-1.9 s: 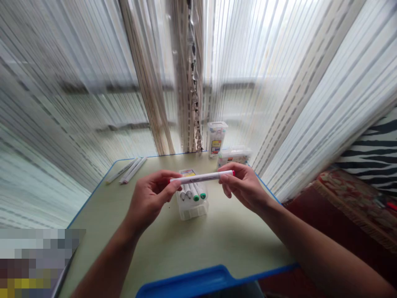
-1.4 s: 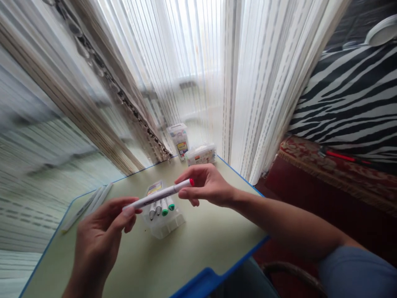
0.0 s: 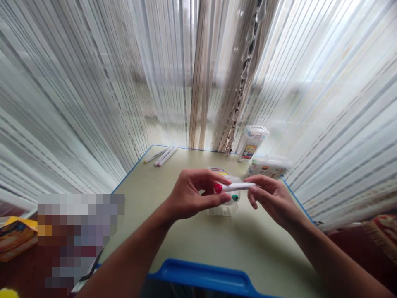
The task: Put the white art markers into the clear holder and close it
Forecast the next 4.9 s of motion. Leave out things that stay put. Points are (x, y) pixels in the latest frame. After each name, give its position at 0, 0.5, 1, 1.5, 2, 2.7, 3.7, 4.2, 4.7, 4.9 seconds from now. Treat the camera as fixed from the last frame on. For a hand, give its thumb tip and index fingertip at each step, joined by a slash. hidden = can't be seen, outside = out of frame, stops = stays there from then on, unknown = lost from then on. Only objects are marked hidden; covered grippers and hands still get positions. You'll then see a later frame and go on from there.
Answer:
white marker with red ends: (236, 187) (240, 179) (234, 171) (233, 172) (234, 175) (253, 195) (224, 196) (217, 189) stops
left hand: (231, 199)/(231, 185) (220, 184)/(220, 177) (211, 171)/(209, 165) (211, 168)/(209, 162) (210, 176)/(209, 173) (205, 163)/(212, 170) (202, 161)/(209, 169) (203, 161)/(210, 170) (203, 161)/(209, 170) (196, 159)/(200, 166)
right hand: (249, 188)/(244, 184) (257, 185)/(257, 180) (248, 185)/(250, 174) (252, 190)/(249, 174) (261, 178)/(253, 172) (275, 205)/(278, 201) (225, 201)/(229, 200) (212, 199)/(222, 197) (208, 198)/(220, 193) (214, 197)/(219, 188)

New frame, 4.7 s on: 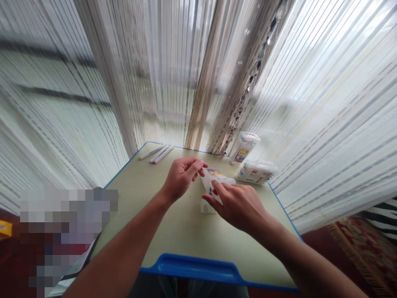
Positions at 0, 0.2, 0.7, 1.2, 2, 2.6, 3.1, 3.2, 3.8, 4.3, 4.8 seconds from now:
white marker with pink ends: (164, 154) (164, 154) (168, 151) (172, 156) (224, 170) stops
left hand: (204, 161)/(209, 169) (196, 158)/(198, 166) (166, 160)/(166, 156) (172, 161)/(167, 156) (216, 174)/(214, 169) (208, 166)/(208, 164) (210, 166)/(210, 169) (210, 167)/(210, 169) (212, 173)/(210, 168) (204, 161)/(210, 161) (208, 165)/(209, 164)
right hand: (205, 196)/(216, 192) (212, 195)/(216, 187) (249, 177)/(244, 186) (246, 173)/(243, 184) (242, 173)/(240, 169) (241, 172)/(237, 169) (242, 171)/(237, 172) (239, 173)/(236, 173) (238, 177)/(238, 172) (249, 168)/(239, 167) (244, 171)/(238, 169)

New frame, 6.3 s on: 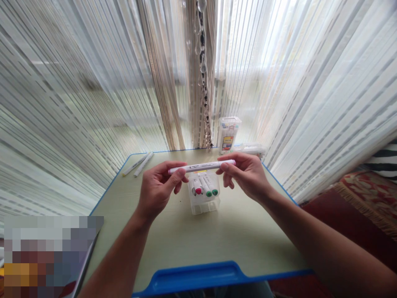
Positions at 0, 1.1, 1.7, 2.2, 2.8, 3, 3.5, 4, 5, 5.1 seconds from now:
left hand: (185, 170)/(187, 166) (184, 166)/(187, 163) (190, 172)/(189, 168) (181, 166)/(187, 164) (179, 165)/(184, 161) (175, 163)/(184, 159) (192, 175)/(188, 170) (182, 165)/(185, 161) (190, 171)/(188, 167) (193, 173)/(188, 171)
right hand: (222, 165)/(218, 162) (223, 161)/(218, 160) (217, 167)/(217, 164) (220, 164)/(216, 162) (227, 157)/(218, 155) (229, 156)/(218, 154) (218, 171)/(218, 166) (227, 158)/(219, 154) (219, 166)/(218, 162) (217, 170)/(218, 164)

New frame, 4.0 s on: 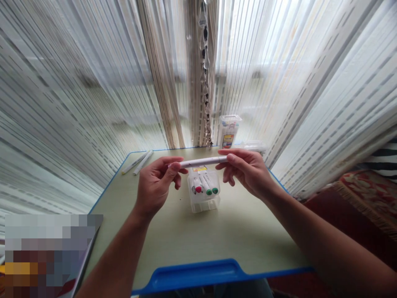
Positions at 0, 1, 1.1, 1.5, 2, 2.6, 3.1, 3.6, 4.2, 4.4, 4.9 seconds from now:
left hand: (182, 164)/(184, 160) (190, 170)/(188, 165) (193, 172)/(188, 169) (183, 164)/(188, 161) (177, 163)/(185, 159) (185, 168)/(187, 162) (185, 165)/(187, 161) stops
right hand: (228, 157)/(219, 153) (220, 164)/(219, 160) (217, 168)/(218, 162) (223, 160)/(218, 158) (229, 154)/(220, 152) (224, 159)/(220, 159) (228, 153)/(218, 155) (223, 160)/(219, 157) (226, 160)/(217, 156) (224, 163)/(218, 158) (222, 163)/(220, 159)

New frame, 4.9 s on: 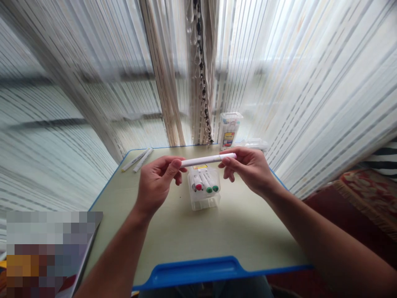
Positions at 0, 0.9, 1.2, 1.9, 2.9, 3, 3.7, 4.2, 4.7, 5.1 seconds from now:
left hand: (183, 160)/(186, 161) (189, 165)/(187, 162) (186, 163)/(187, 161) (183, 165)/(185, 158) (188, 167)/(189, 163) stops

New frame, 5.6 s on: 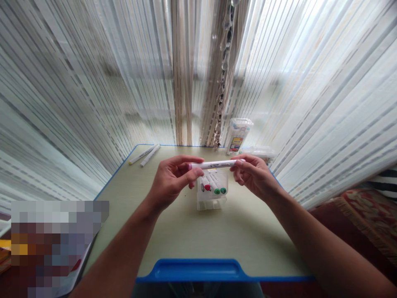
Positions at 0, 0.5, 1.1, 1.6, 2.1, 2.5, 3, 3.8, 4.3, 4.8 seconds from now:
left hand: (204, 172)/(204, 163) (207, 178)/(208, 166) (194, 162)/(194, 162) (195, 167)/(194, 163) (204, 178)/(202, 168) (195, 164)/(193, 161) (198, 165)/(195, 161) stops
right hand: (234, 162)/(232, 162) (234, 164)/(231, 162) (228, 174)/(231, 164) (239, 162)/(236, 163) (232, 163)/(231, 163) (227, 171)/(229, 165) (235, 169)/(233, 164) (230, 167)/(228, 163) stops

